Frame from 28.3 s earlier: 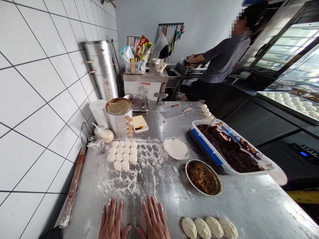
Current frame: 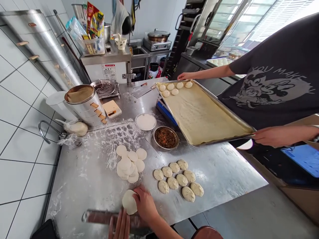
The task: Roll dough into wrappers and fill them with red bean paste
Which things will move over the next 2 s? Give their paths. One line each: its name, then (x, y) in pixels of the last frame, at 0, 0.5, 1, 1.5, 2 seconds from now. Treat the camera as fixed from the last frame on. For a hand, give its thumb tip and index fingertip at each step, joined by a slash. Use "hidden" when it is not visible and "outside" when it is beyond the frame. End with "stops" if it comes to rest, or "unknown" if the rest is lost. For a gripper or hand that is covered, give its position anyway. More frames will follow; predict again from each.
reddish-brown rolling pin: (116, 218) (121, 215) (114, 217) (111, 222) (117, 197)
round dough wrapper: (130, 201) (132, 201) (96, 175) stops
flattened dough disc: hidden hidden (122, 165) (126, 197) hidden
left hand: (135, 218)/(132, 205) (134, 220)/(133, 205) (128, 217)/(124, 203) (124, 218)/(120, 207) (131, 212)/(127, 195)
right hand: (136, 195)/(133, 197) (141, 198)/(135, 195) (118, 178)/(114, 174) (130, 192)/(124, 185) (133, 199)/(128, 195)

